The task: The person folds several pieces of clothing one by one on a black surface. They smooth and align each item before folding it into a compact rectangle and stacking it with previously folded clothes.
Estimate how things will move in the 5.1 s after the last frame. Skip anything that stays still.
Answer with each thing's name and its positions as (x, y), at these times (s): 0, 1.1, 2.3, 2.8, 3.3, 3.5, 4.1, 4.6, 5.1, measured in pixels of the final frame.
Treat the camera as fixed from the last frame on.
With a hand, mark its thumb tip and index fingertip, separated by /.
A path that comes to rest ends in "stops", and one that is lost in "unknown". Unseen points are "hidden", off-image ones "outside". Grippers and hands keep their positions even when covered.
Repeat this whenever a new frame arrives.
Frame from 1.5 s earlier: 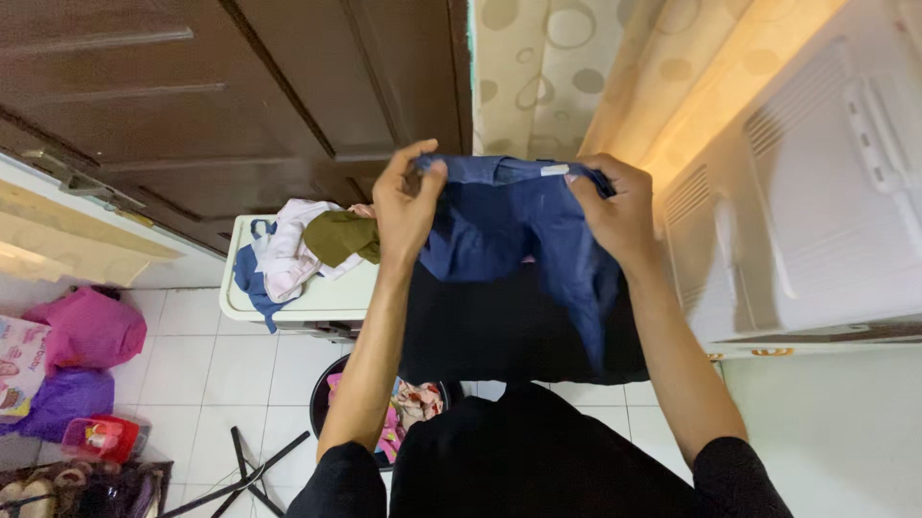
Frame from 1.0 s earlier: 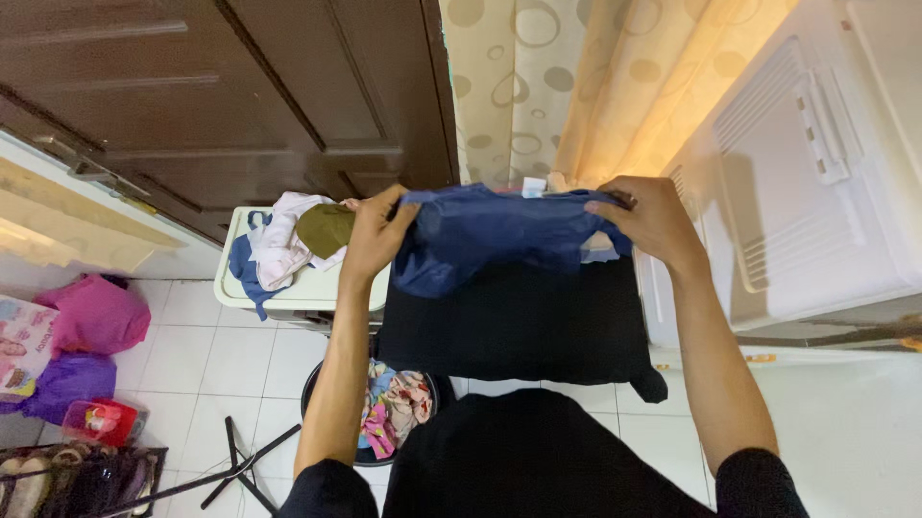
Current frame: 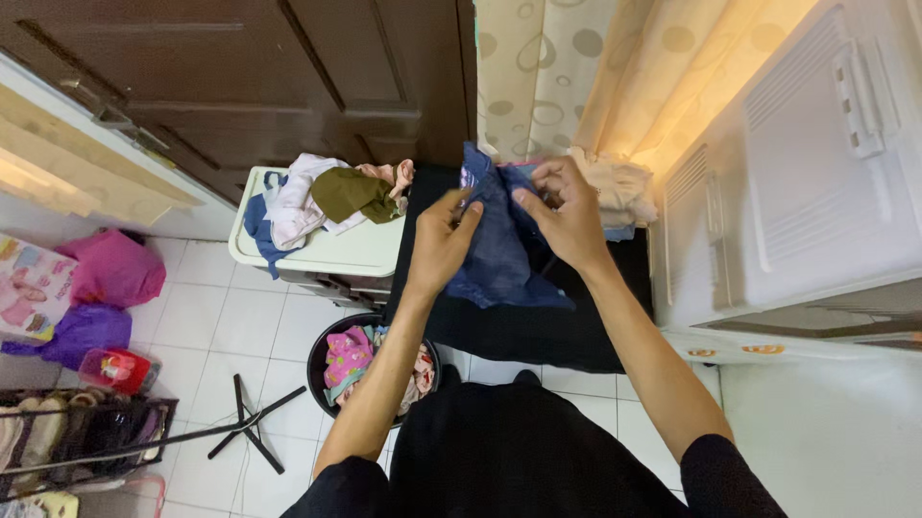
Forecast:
navy blue child's dress: (497, 242) (488, 250) (478, 245) (494, 228) (489, 223) (472, 235) (452, 267) (452, 236) (405, 244)
left hand: (481, 206)/(475, 198) (471, 232)/(468, 177) (455, 203)/(450, 195) (485, 175)/(480, 172) (480, 178)/(474, 173) (441, 189)/(436, 180) (492, 242)/(490, 215) (464, 203)/(468, 190) (329, 153)/(329, 150)
right hand: (517, 193)/(534, 176) (503, 233)/(500, 217) (534, 235)/(539, 232) (476, 281)/(500, 253) (501, 256)/(510, 240) (532, 254)/(538, 247) (505, 240)/(524, 214) (476, 256)/(485, 210) (511, 258)/(519, 249)

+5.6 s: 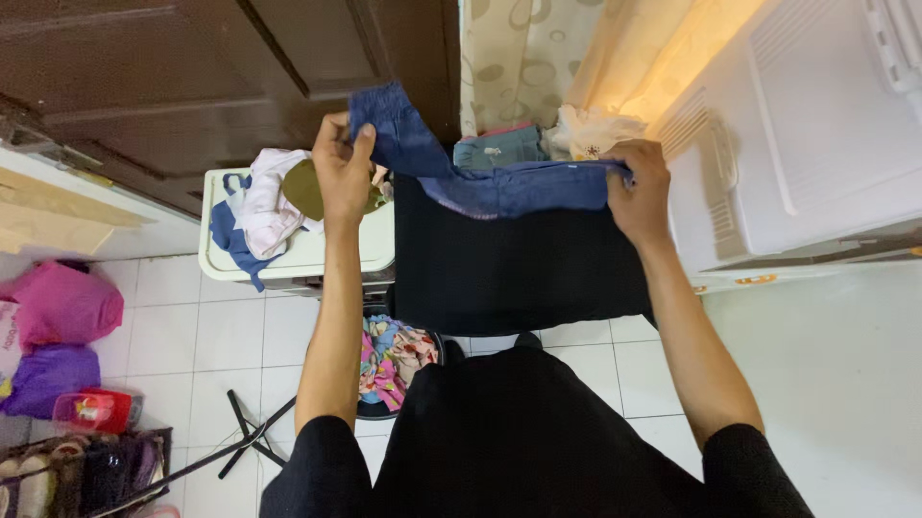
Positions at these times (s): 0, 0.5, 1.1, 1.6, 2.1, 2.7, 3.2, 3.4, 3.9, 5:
navy blue child's dress: (483, 190) (507, 256) (503, 256) (516, 247) (504, 257) (502, 262) (501, 262) (503, 262) (501, 264) (509, 265)
left hand: (367, 129)/(367, 131) (422, 305)/(420, 297) (451, 296)/(448, 282) (448, 292)/(441, 278) (440, 311)/(451, 290) (438, 304)/(448, 289) (432, 303)/(438, 282) (428, 296)/(437, 283) (461, 324)/(456, 310) (458, 303)/(444, 277)
right hand: (610, 174)/(606, 161) (581, 306)/(574, 298) (527, 316)/(533, 278) (459, 269)/(456, 253) (472, 313)/(467, 298) (480, 327)/(472, 309) (486, 325)/(478, 310) (479, 334)/(475, 319) (471, 322)/(471, 307) (475, 302)/(476, 307)

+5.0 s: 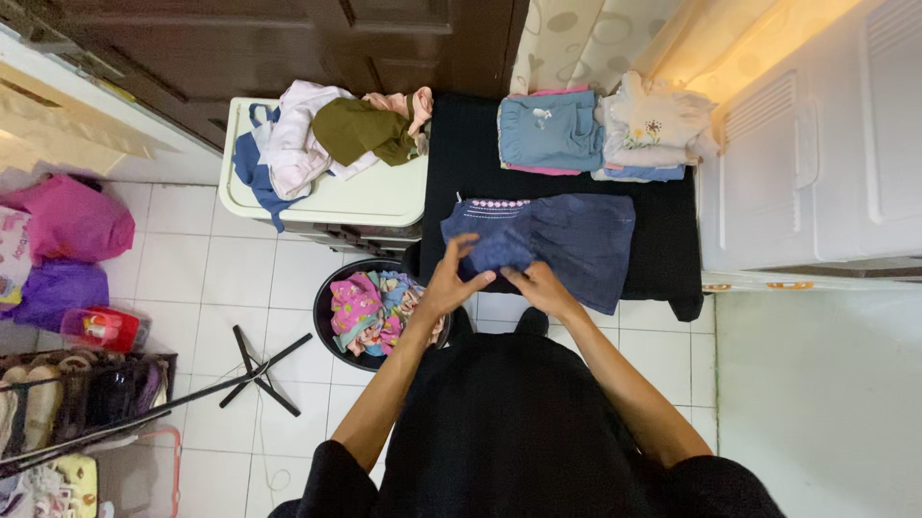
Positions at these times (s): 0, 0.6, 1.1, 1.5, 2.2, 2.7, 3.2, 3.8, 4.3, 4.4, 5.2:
navy blue child's dress: (545, 239) (536, 231) (528, 223) (531, 221) (536, 233) (529, 234) (532, 231) (553, 229) (559, 232) (558, 228) (544, 218)
left hand: (489, 273)/(476, 243) (480, 230)/(470, 221) (467, 221)/(447, 218) (463, 215)/(447, 198) (505, 253)/(506, 237) (474, 229)/(467, 213) (463, 241)/(470, 229) (527, 258)/(531, 232) (542, 257)/(534, 225) (539, 249)/(534, 223) (535, 252)/(542, 222)
right hand: (503, 273)/(502, 278) (495, 186)/(492, 175) (488, 168)/(494, 156) (512, 169)/(517, 149) (517, 180)/(505, 169) (536, 218)/(529, 207) (533, 238)/(544, 228) (557, 284)/(575, 250) (605, 304)/(605, 289) (610, 293)/(609, 281) (607, 228)/(617, 220)

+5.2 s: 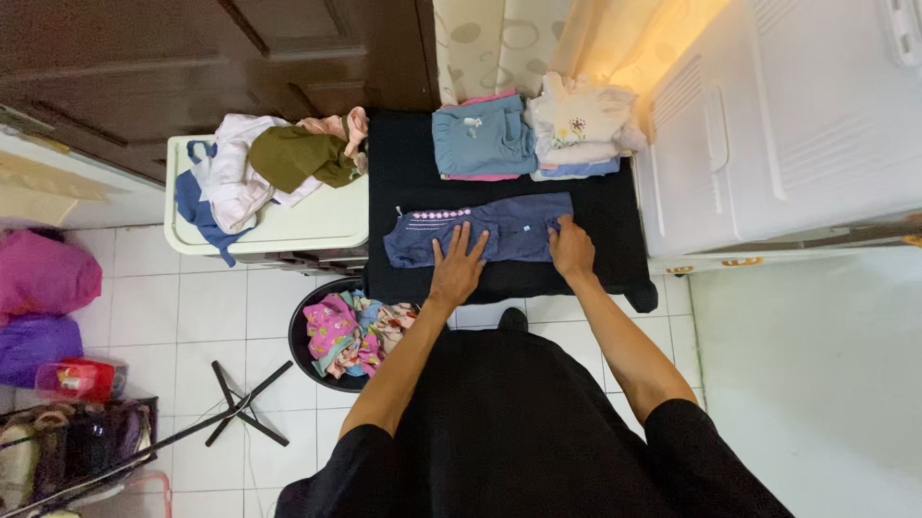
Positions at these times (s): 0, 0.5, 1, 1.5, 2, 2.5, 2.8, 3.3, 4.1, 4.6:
navy blue child's dress: (490, 227) (482, 227) (476, 233) (473, 235) (476, 236) (485, 232) (504, 229) (522, 222) (534, 227) (537, 228)
left hand: (483, 262)/(485, 232) (487, 266)/(476, 232) (439, 238)/(426, 225) (432, 243)/(418, 233) (422, 253)/(389, 240) (422, 254)/(395, 235) (451, 250)/(429, 215) (499, 243)/(488, 211) (500, 255)/(513, 217) (512, 250)/(513, 225)
right hand: (552, 229)/(561, 221) (513, 243)/(519, 228) (480, 248)/(499, 230) (478, 248)/(491, 225) (442, 264)/(452, 234) (441, 267)/(455, 232) (447, 268)/(460, 232) (485, 255)/(501, 223) (553, 240)/(560, 229) (560, 243)/(582, 212)

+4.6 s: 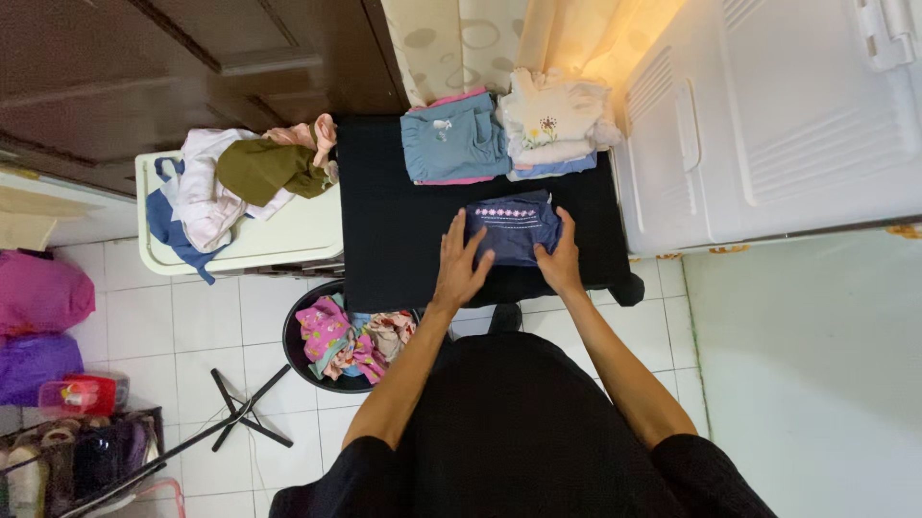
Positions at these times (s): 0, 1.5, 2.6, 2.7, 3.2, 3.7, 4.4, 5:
navy blue child's dress: (511, 230) (506, 228) (430, 125) (433, 125) (439, 128) (432, 122) stops
left hand: (488, 254)/(487, 229) (478, 236)/(454, 201) (420, 145)/(416, 114) (425, 152)/(423, 118) (430, 155)/(421, 122) (431, 157)/(419, 126) (378, 222)/(356, 195) (262, 264)/(246, 252)
right hand: (537, 243)/(558, 210) (533, 223)/(542, 200) (448, 135)/(445, 108) (439, 138)/(443, 109) (432, 153)/(451, 114) (444, 156)/(458, 123) (450, 214)/(445, 178) (349, 216)/(336, 185)

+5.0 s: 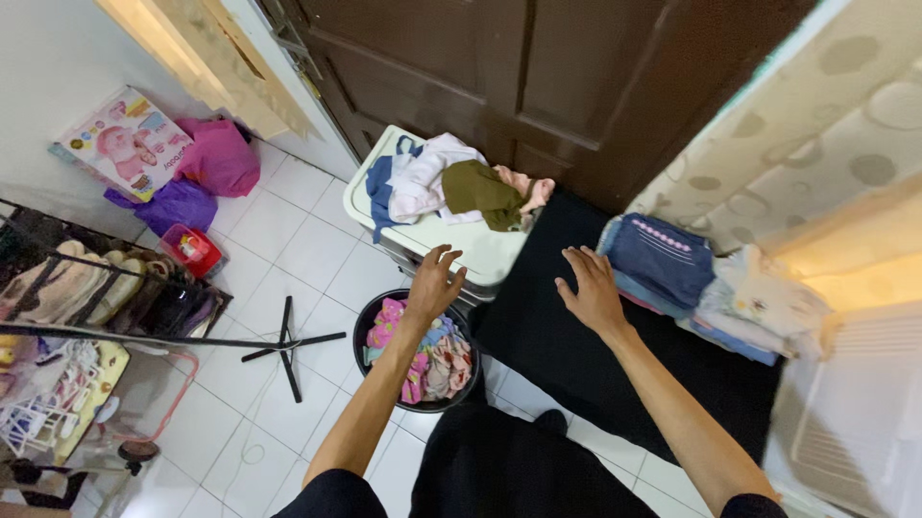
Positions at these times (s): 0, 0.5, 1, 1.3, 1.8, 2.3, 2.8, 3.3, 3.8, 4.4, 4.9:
peach and olive green child's dress: (487, 193) (487, 193) (484, 192) (504, 212) (567, 244) (708, 332) (714, 331) (718, 365) (713, 333) (682, 330) (634, 330)
left hand: (464, 271)/(459, 252) (420, 231)/(415, 207) (466, 231)/(462, 183) (497, 210)/(510, 175) (533, 214)/(546, 191) (736, 306)/(745, 277) (773, 326)/(767, 298) (733, 364)/(744, 348) (678, 276)/(672, 262) (662, 306)/(637, 306) (680, 322)/(686, 275)
right hand: (559, 282)/(567, 252) (502, 223)/(516, 188) (492, 215)/(490, 203) (497, 209)/(517, 181) (632, 249)/(638, 241) (756, 311)/(782, 272) (783, 369)/(771, 350) (819, 389)/(841, 345) outside (834, 332)/(816, 320) (688, 334)/(701, 304)

